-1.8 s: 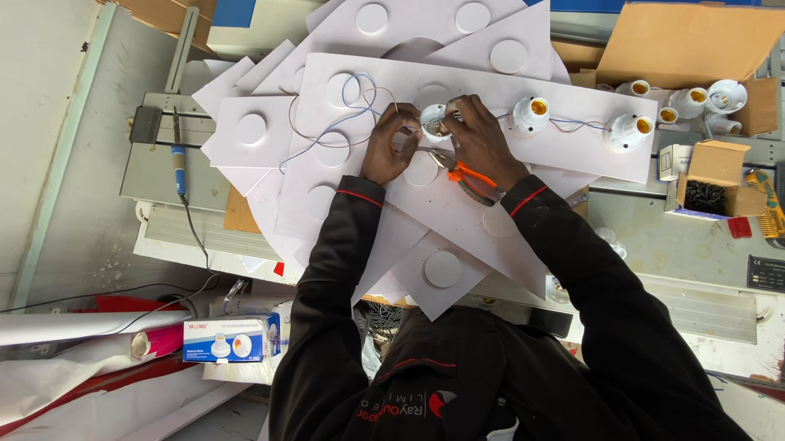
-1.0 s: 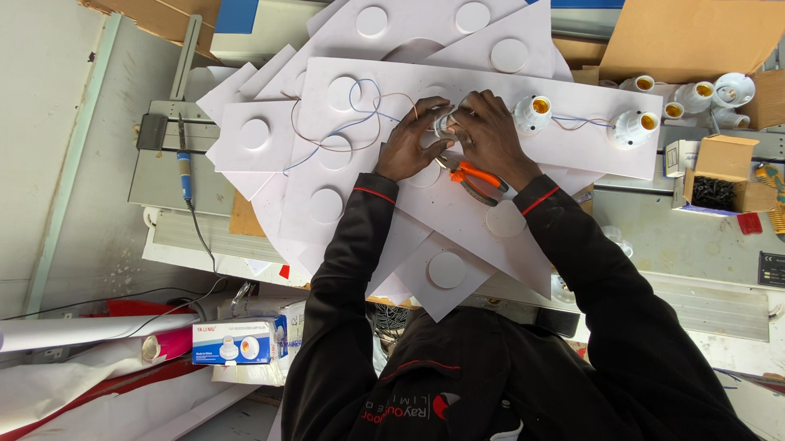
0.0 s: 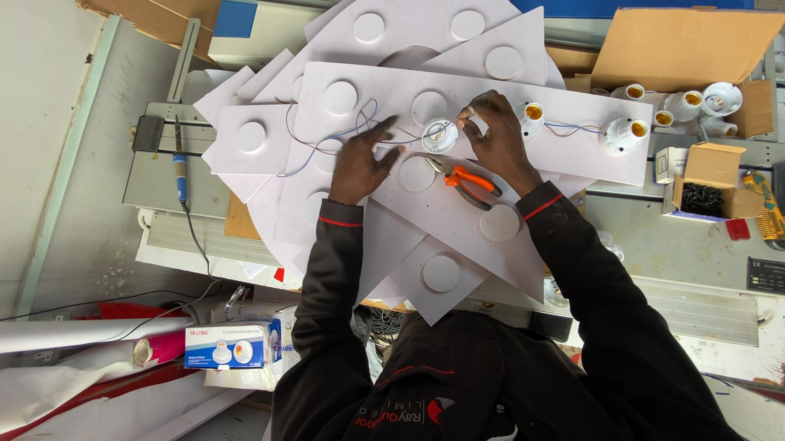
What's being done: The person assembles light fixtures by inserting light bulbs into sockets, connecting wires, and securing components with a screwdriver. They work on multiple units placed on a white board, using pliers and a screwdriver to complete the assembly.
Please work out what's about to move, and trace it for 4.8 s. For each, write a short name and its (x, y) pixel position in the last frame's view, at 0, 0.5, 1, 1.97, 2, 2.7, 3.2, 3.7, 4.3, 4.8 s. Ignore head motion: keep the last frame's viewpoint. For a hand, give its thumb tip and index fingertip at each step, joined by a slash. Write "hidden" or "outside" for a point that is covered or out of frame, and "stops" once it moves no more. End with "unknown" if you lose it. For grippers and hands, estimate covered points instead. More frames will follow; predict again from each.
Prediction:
white bulb socket: (439, 135) (448, 138) (453, 138) (456, 139) (456, 140) (452, 131) (457, 132) stops
left hand: (397, 151)/(400, 118) (447, 124)/(449, 121) (450, 117)/(453, 109) (445, 117)/(446, 118) (445, 117)/(446, 118) (437, 108)/(436, 111) (453, 126)/(455, 121) (450, 131)/(451, 131) (446, 128)/(455, 126) (446, 129)/(455, 126)

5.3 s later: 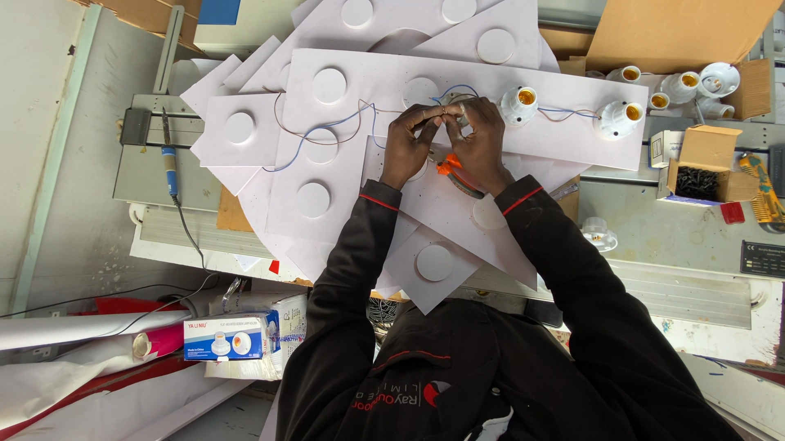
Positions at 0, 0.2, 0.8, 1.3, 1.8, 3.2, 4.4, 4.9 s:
white bulb socket: (459, 113) (457, 114) (455, 113) (456, 113) (453, 119) (462, 123) (445, 114) (437, 112)
clear-handled screwdriver: (567, 189) (567, 189) (567, 189) (567, 189) (567, 189) (589, 193) (519, 96) (450, 79)
blue and brown wires: (339, 121) (338, 123) (338, 124) (342, 123) (343, 125) (353, 136) (337, 127) (333, 125)
left hand: (439, 118)/(449, 109) (438, 114)/(446, 109) (435, 117)/(440, 120) (437, 121)/(442, 123) (437, 116)/(438, 118) (462, 138)/(451, 102) (438, 134)/(451, 102) (433, 133)/(440, 98)
right hand: (444, 110)/(443, 108) (444, 110)/(442, 110) (442, 119)/(449, 112) (441, 123)/(446, 116) (442, 123)/(441, 115) (582, 179)/(581, 178) (515, 93)/(540, 60) (441, 82)/(459, 55)

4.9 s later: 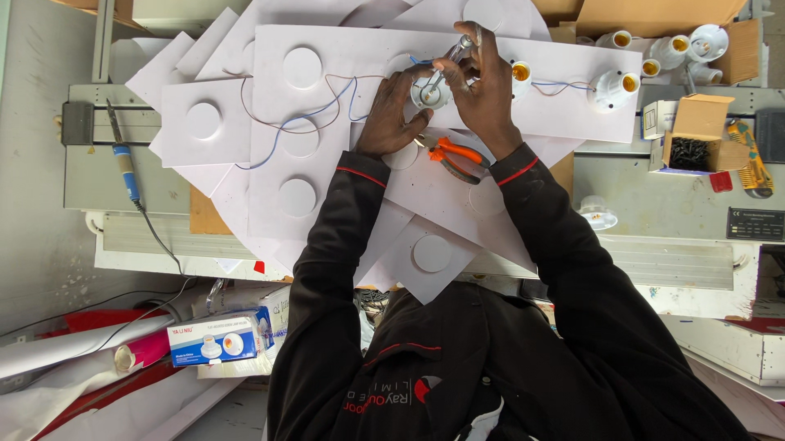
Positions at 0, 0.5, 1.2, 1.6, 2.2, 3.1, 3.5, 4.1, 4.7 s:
clear-handled screwdriver: (451, 58) (450, 61) (449, 63) (446, 68) (449, 68) (448, 65) (444, 65) (438, 70) (436, 70)
left hand: (426, 115)/(432, 76) (426, 112)/(435, 70) (428, 112)/(436, 71) (431, 109)/(437, 71) (431, 112)/(439, 70) (444, 113)/(441, 72) (441, 111)/(422, 69) (439, 109)/(417, 78) (429, 107)/(413, 44)
right hand: (437, 59)/(456, 27) (433, 63)/(450, 31) (432, 66)/(446, 39) (430, 75)/(442, 48) (435, 72)/(448, 45) (445, 69)/(443, 42) (442, 60)/(431, 46) (429, 67)/(438, 66) (430, 56)/(430, 49)

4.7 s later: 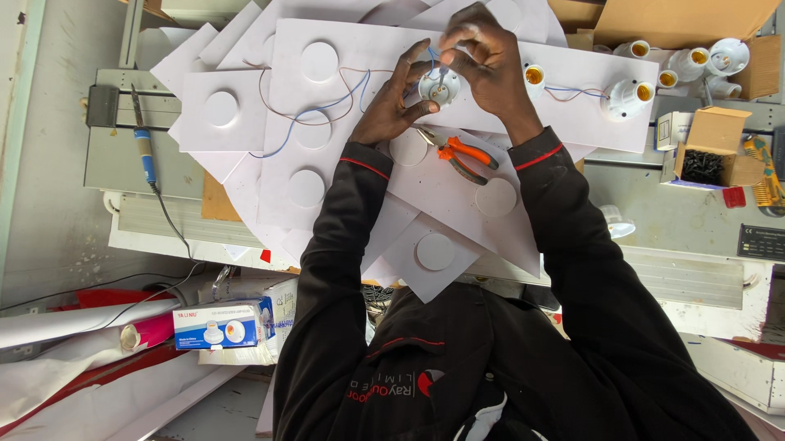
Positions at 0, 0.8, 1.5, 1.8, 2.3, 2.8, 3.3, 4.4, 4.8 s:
clear-handled screwdriver: (444, 65) (425, 55) (440, 35) (440, 35) (429, 38) (432, 47) (431, 47) (431, 53) (431, 56)
left hand: (438, 105)/(426, 42) (432, 97)/(418, 45) (433, 97)/(424, 42) (434, 97)/(425, 43) (432, 100)/(425, 56) (433, 100)/(425, 51) (437, 107)/(433, 57) (438, 106)/(436, 60) (441, 107)/(437, 62)
right hand: (440, 53)/(441, 46) (425, 47)/(405, 34) (432, 34)/(433, 2) (433, 36)/outside (421, 47)/(413, 6) (426, 40)/(414, 19) (428, 41)/(418, 15) (429, 50)/(418, 28) (428, 55)/(416, 30)

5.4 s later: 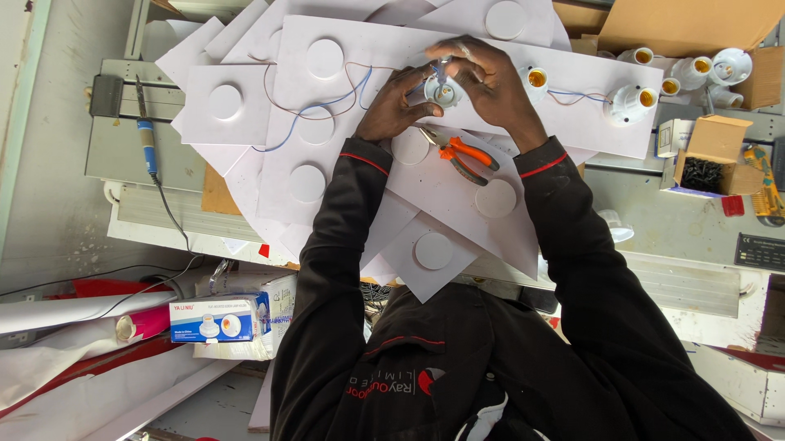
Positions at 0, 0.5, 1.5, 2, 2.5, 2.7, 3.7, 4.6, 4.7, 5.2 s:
white bulb socket: (443, 89) (439, 92) (443, 91) (442, 89) (438, 85) (439, 88) (442, 83) (429, 72) (427, 73) (436, 75)
clear-handled screwdriver: (440, 70) (436, 73) (435, 71) (435, 73) (437, 67) (434, 71) (464, 41) (460, 110) stops
left hand: (442, 109)/(443, 67) (443, 109)/(444, 77) (445, 110)/(443, 71) (449, 116)/(432, 56) (452, 113)/(433, 59) (452, 113)/(433, 64) (451, 109)/(434, 57) (446, 97)/(421, 44) (445, 99)/(420, 44) (444, 88)/(432, 38)
right hand: (453, 68)/(431, 54) (422, 70)/(414, 65) (441, 59)/(422, 53) (430, 69)/(434, 65) (435, 71)/(427, 55) (437, 68)/(429, 59) (481, 29)/(464, 21) (437, 73)/(434, 64) (437, 67)/(437, 62) (437, 55)/(440, 61)

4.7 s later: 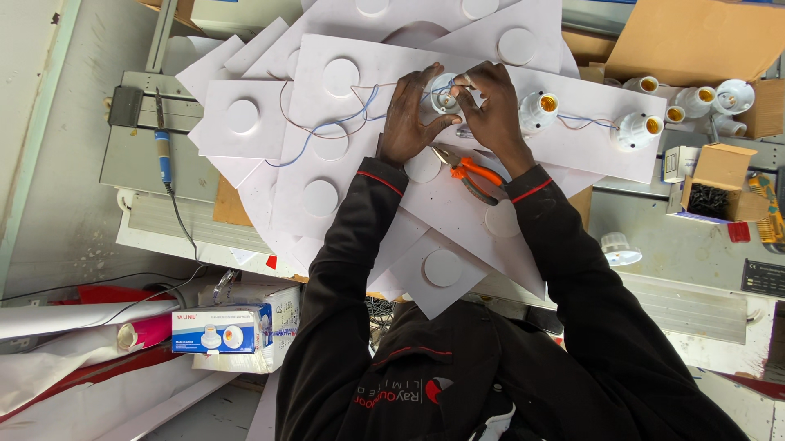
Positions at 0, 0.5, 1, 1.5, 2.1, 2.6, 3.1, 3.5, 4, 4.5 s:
left hand: (460, 119)/(438, 67) (460, 109)/(451, 62) (449, 114)/(441, 75) (443, 92)/(453, 84) (437, 98)/(433, 92) (441, 106)/(446, 96) (456, 113)/(449, 105) (455, 117)/(445, 110) (451, 119)/(451, 111) (454, 112)/(449, 105)
right hand: (454, 89)/(453, 85) (454, 78)/(456, 83) (481, 85)/(460, 75) (455, 86)/(456, 82) (476, 100)/(449, 85) (452, 91)/(448, 92) (466, 85)/(463, 81) (468, 79)/(464, 78) (482, 107)/(468, 94) (480, 106)/(474, 92)

